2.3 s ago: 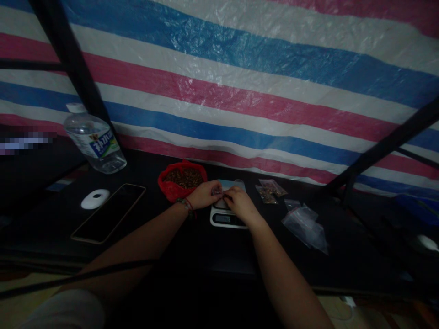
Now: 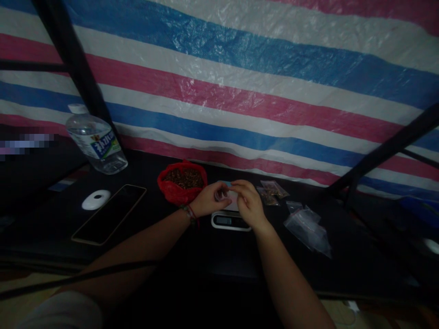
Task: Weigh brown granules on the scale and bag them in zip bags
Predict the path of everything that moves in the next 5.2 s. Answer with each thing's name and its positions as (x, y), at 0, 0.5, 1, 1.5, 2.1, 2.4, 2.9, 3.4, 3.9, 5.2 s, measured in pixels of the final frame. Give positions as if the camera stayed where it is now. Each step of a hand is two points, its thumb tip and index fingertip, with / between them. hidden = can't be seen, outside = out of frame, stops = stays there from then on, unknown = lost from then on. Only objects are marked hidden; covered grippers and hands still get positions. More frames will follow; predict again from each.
small clear zip bag of brown granules: (222, 196) (232, 202) (229, 198) (224, 199) (223, 198) (225, 198) (226, 198) (225, 201) (224, 203) (266, 180)
left hand: (230, 202)/(228, 194) (229, 208)/(234, 198) (231, 203)/(231, 202) (226, 192)/(225, 193) (224, 189)/(223, 191) (224, 188)/(221, 190) (222, 186)/(221, 187) (225, 191)/(224, 192) (226, 195)/(225, 197) (195, 170)/(194, 174)
right hand: (238, 196)/(226, 190) (242, 188)/(241, 190) (236, 188)/(234, 190) (231, 193)/(231, 190) (231, 191)/(231, 189) (233, 190)/(231, 191) (235, 190)/(234, 191) (230, 192)/(229, 193) (228, 195)/(226, 197) (266, 179)/(276, 174)

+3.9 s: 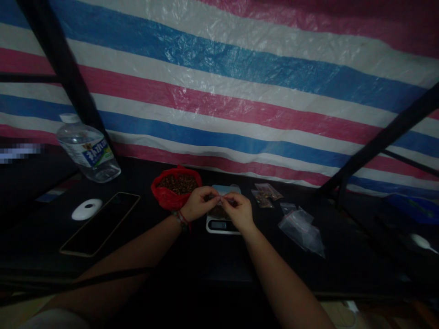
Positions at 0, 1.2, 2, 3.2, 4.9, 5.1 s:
small clear zip bag of brown granules: (219, 207) (260, 183) (260, 191) stops
small clear measuring cup: hidden (233, 192) (236, 194) (234, 194) (202, 187) (200, 193)
left hand: (220, 199)/(219, 201) (189, 176)/(189, 179) (186, 204)/(193, 186) (187, 200)/(191, 194) (192, 193)/(196, 194) (189, 194)/(192, 193)
right hand: (222, 199)/(220, 201) (259, 182)/(268, 177) (232, 195)/(231, 185) (233, 195)/(231, 185) (201, 190)/(200, 179) (202, 199)/(198, 192)

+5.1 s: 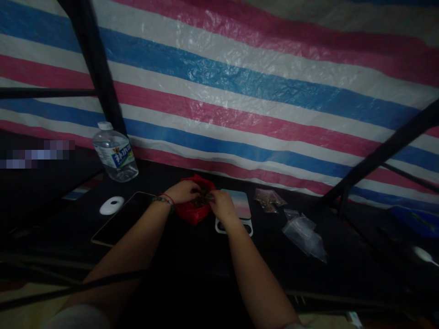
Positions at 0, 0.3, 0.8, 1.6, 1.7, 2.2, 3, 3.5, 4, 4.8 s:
left hand: (201, 196)/(203, 196) (199, 205)/(199, 201) (199, 199)/(203, 198) (196, 184)/(204, 184) (197, 188)/(202, 188) (199, 209)/(197, 206) (202, 196)/(206, 194) (203, 189)/(206, 183) (205, 195)/(209, 191) (201, 205)/(201, 202)
right hand: (212, 201)/(208, 195) (210, 202)/(206, 196) (208, 203)/(204, 197) (206, 197)/(210, 188) (206, 199)/(209, 190) (210, 204)/(203, 201) (205, 204)/(204, 196) (204, 200)/(207, 190) (201, 200)/(204, 191) (207, 200)/(207, 188)

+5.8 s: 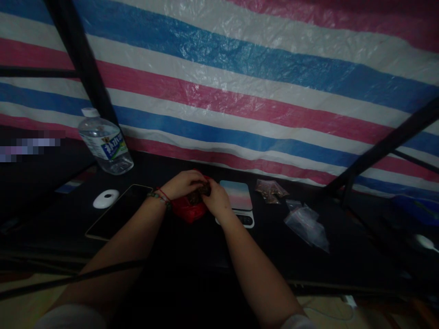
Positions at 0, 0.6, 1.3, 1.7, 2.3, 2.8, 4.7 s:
small clear measuring cup: (205, 188) (205, 189) (206, 185) (206, 185) (206, 186) (216, 182) (241, 191)
left hand: (203, 184)/(207, 183) (201, 184)/(210, 179) (202, 182)/(206, 178) (201, 181)/(205, 179) (200, 180)/(206, 178) (197, 178)/(204, 176) (202, 192)/(195, 197)
right hand: (204, 193)/(204, 181) (204, 193)/(203, 182) (205, 191)/(208, 177) (205, 191)/(208, 177) (205, 191)/(207, 177) (213, 186)/(214, 178) unknown

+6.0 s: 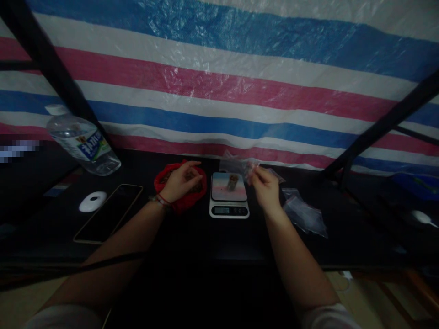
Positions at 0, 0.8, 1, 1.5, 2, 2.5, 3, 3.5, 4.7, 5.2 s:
small clear measuring cup: (232, 183) (232, 183) (232, 183) (232, 183) (234, 181) (236, 179) (244, 175) (248, 173) (249, 172) (236, 181)
small clear zip bag: (238, 164) (248, 166) (228, 179) (220, 199) (205, 181) (204, 181) (204, 180) (203, 180) (195, 174) (195, 173)
left hand: (203, 179)/(203, 166) (196, 172)/(194, 165) (206, 183)/(206, 164) (225, 209)/(228, 187) (210, 189)/(210, 172) (211, 188)/(211, 173) (211, 188)/(211, 173) (210, 187)/(210, 172) (201, 176)/(200, 166) (202, 177)/(201, 167)
right hand: (249, 173)/(246, 164) (253, 176)/(256, 163) (238, 189)/(237, 174) (225, 201)/(226, 199) (233, 183)/(245, 159) (233, 183)/(241, 163) (240, 180)/(251, 160) (243, 178)/(255, 159) (244, 177)/(255, 159) (233, 185)/(240, 165)

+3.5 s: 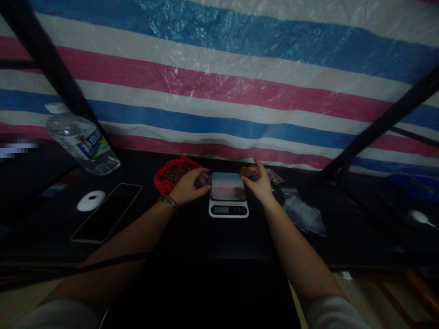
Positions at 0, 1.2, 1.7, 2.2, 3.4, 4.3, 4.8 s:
small clear measuring cup: (247, 173) (248, 172) (236, 181) (234, 181) (232, 183) (239, 175) (228, 185)
small clear zip bag: (202, 179) (194, 173) (195, 172) (196, 173) (203, 180) (216, 185) (218, 190)
left hand: (210, 186)/(209, 172) (200, 175)/(200, 165) (202, 176)/(201, 166) (202, 176)/(201, 166) (212, 187)/(207, 175) (220, 193)/(217, 177) (224, 199)/(222, 182)
right hand: (242, 177)/(254, 159) (243, 177)/(254, 158) (233, 184)/(239, 165) (231, 186)/(239, 165) (249, 172)/(250, 164) (236, 181)/(237, 171) (227, 190)/(225, 179)

